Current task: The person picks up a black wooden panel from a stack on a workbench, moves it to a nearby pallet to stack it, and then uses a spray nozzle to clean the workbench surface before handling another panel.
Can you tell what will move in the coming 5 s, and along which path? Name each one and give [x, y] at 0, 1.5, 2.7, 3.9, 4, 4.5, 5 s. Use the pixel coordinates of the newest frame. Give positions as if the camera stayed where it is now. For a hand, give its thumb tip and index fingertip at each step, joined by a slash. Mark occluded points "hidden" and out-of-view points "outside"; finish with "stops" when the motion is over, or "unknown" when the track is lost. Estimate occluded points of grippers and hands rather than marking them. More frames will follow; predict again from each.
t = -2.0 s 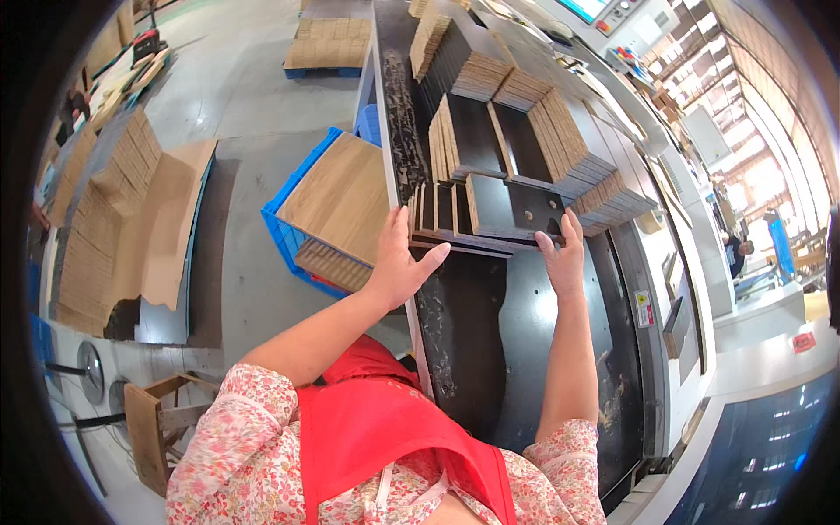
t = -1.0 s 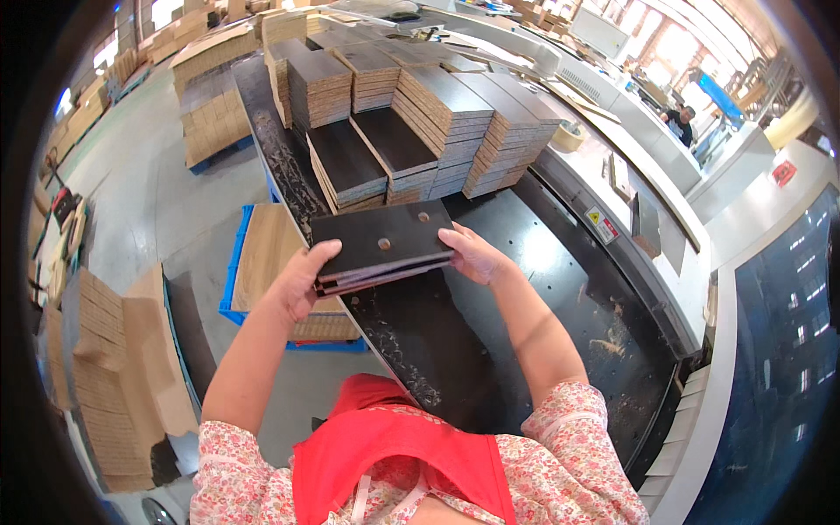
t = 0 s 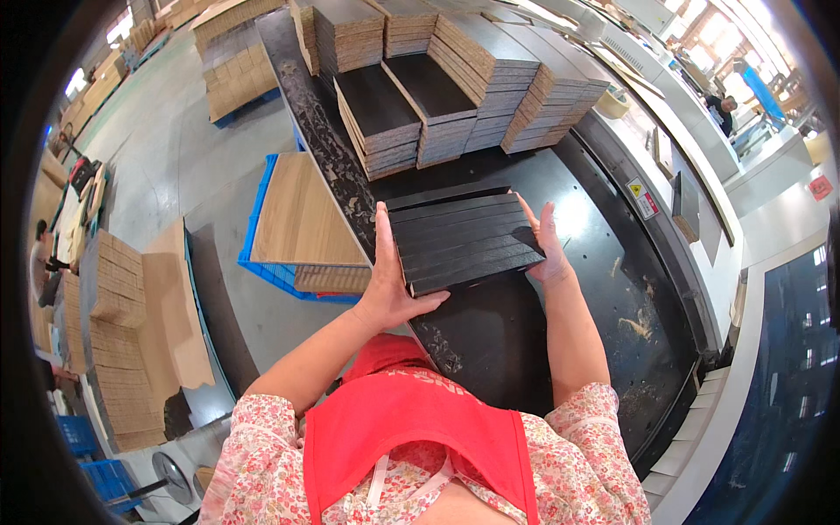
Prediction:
bundle of black drilled panels: [462, 240] [448, 241] [431, 247] [454, 243] [465, 238] stops
left hand: [439, 292]/[381, 205] [452, 297]/[388, 211] [411, 289]/[406, 279] [453, 311]/[383, 227] [454, 310]/[385, 220] [451, 307]/[388, 214] [424, 300]/[382, 204]
right hand: [552, 200]/[506, 194] [457, 219]/[473, 181] unknown

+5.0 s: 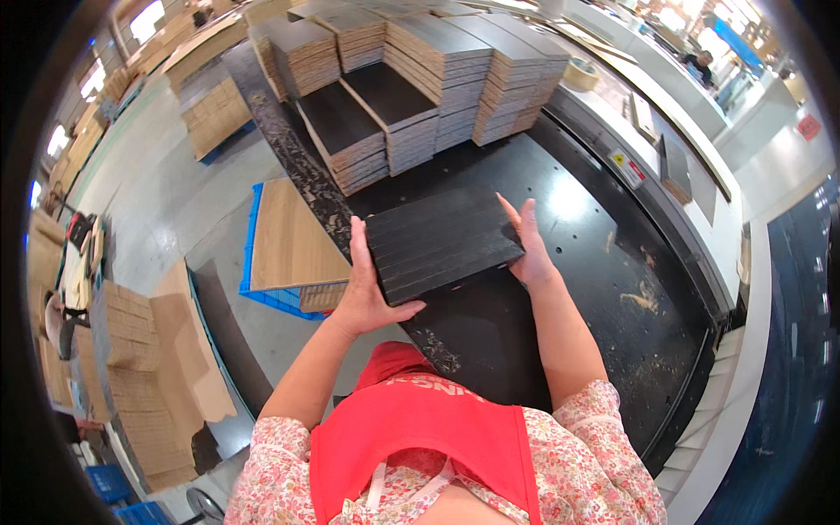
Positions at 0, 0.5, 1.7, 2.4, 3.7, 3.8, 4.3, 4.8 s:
bundle of black drilled panels: [441, 243] [434, 240] [211, 430] [138, 401] [141, 375] [144, 374] stops
left hand: [414, 305]/[355, 218] [419, 299]/[363, 211] [233, 449]/[244, 422] [156, 415]/[166, 402] [147, 384]/[153, 381] [149, 381]/[155, 378] [155, 382]/[160, 379] [158, 382]/[162, 381]
right hand: [533, 198]/[489, 195] [543, 198]/[497, 199] [228, 389]/[248, 355] [154, 361]/[164, 360] [160, 364]/[163, 360] stops

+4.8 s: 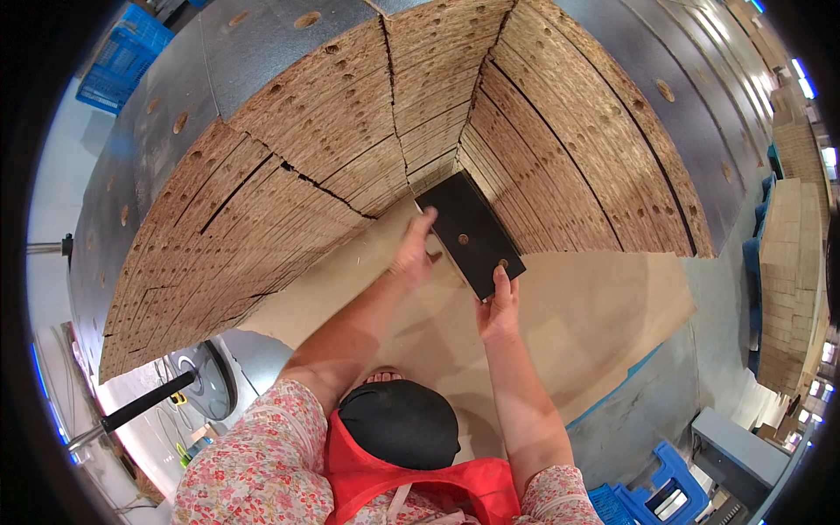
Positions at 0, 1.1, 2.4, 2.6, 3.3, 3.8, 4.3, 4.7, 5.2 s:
left hand: [433, 211]/[437, 211] [439, 199]/[456, 209] [456, 225]/[470, 222] [416, 246]/[418, 247] [478, 490]/[464, 477] [514, 510]/[510, 488] outside unknown
right hand: [497, 268]/[503, 257] [499, 278]/[501, 279] [634, 205]/[612, 189] [685, 182]/[655, 166] [531, 493]/[533, 493] outside outside outside outside

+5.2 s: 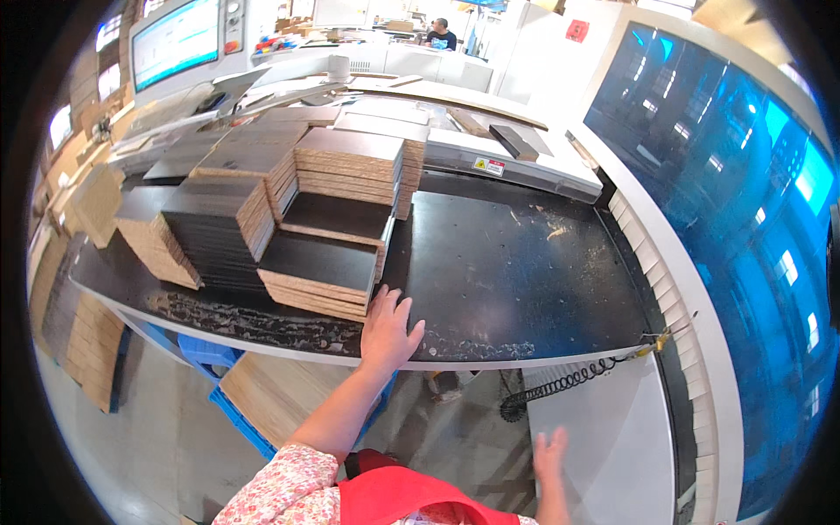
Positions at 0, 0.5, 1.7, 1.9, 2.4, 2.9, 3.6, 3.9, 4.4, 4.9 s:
yellow air spray nozzle with coiled hose: [658, 343] [658, 343] [662, 326] [674, 315] [663, 331] [663, 331] [663, 331] [663, 331] hidden hidden
plain black wooden panel: [337, 215] [337, 215] [337, 215] [337, 215] [337, 215] [337, 215] [337, 209] [417, 237] [501, 274] [487, 282]
black wooden panel with two holes: hidden hidden hidden hidden hidden hidden hidden hidden [596, 205] [512, 186]
left hand: [418, 323]/[406, 300] [390, 313]/[378, 291] [381, 314]/[372, 299] [378, 311]/[370, 298] [394, 313]/[384, 301] [401, 310]/[389, 302] [402, 313]/[392, 305] [391, 311]/[383, 304] [466, 285]/[453, 275] [458, 288]/[442, 276]
right hand: [538, 435]/[558, 427] [629, 341]/[648, 343] [648, 339]/[652, 346] [650, 316]/[647, 322] [619, 353]/[640, 353] [415, 280]/[423, 233] [376, 202]/[375, 185] [463, 206]/[452, 212] [530, 241]/[518, 241] [518, 205]/[519, 193]

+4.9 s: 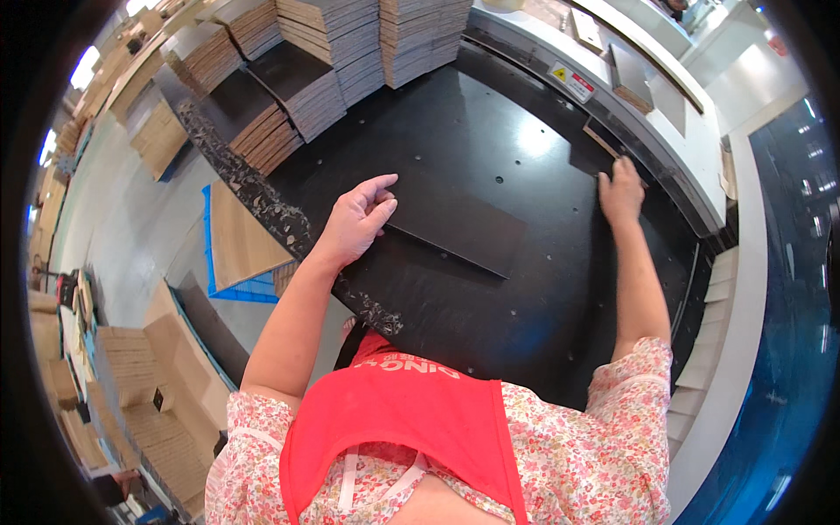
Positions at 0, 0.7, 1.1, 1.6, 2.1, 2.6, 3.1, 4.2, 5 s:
plain black wooden panel: [450, 223] [488, 247] [553, 267] [642, 222] [666, 219] [669, 218] [691, 225] [691, 235] [722, 260]
black wooden panel with two holes: [612, 144] [536, 229] [464, 265] [466, 286] [434, 201] [434, 201] [434, 201] [431, 201] [501, 241]
left hand: [394, 203]/[395, 180] [422, 184]/[429, 164] [474, 233]/[481, 211] [425, 326]/[444, 281] [392, 233]/[394, 210] [413, 261]/[403, 207] [399, 255]/[396, 206] [408, 259]/[399, 211] [469, 269]/[473, 216]
right hand: [604, 172]/[616, 160] [534, 238]/[541, 216] [570, 254]/[563, 251] [628, 240]/[632, 235] [658, 240]/[657, 239] [658, 237]/[658, 237] [691, 242]/[694, 244] [668, 217]/[691, 246] [517, 280]/[525, 234]

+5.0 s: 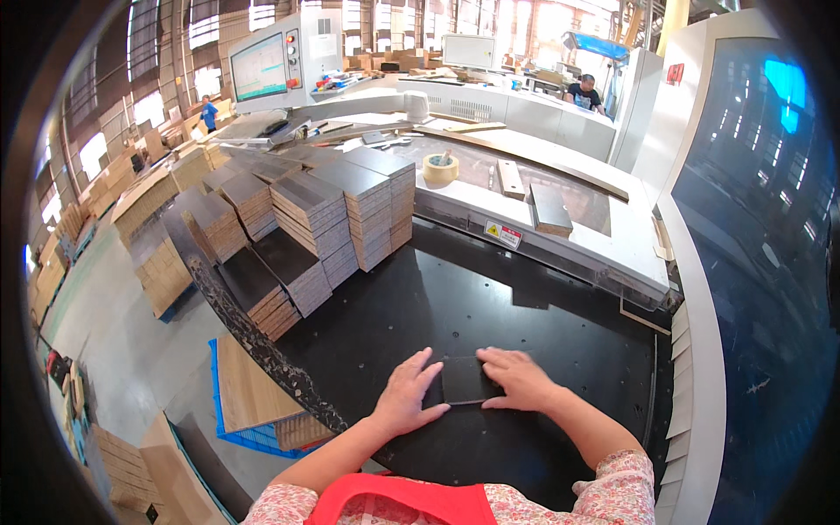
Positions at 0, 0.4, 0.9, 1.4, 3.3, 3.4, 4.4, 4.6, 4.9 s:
black wooden panel with two holes: [466, 379] [614, 347] [634, 335] [632, 331] [607, 323] [608, 322] [447, 324] [419, 316] [387, 350]
left hand: [444, 405]/[439, 364] [387, 410]/[386, 385] [393, 408]/[392, 390] [392, 408]/[393, 389] [393, 408]/[393, 390] [394, 409]/[393, 390] [399, 407]/[395, 390] [397, 409]/[394, 398] [393, 403]/[383, 396]
right hand: [487, 407]/[486, 370] [602, 359]/[619, 346] [635, 354]/[641, 344] [642, 345]/[643, 340] [630, 328]/[627, 320] [631, 328]/[628, 319] [456, 329]/[447, 307] [443, 321]/[432, 304] [401, 336]/[394, 321]

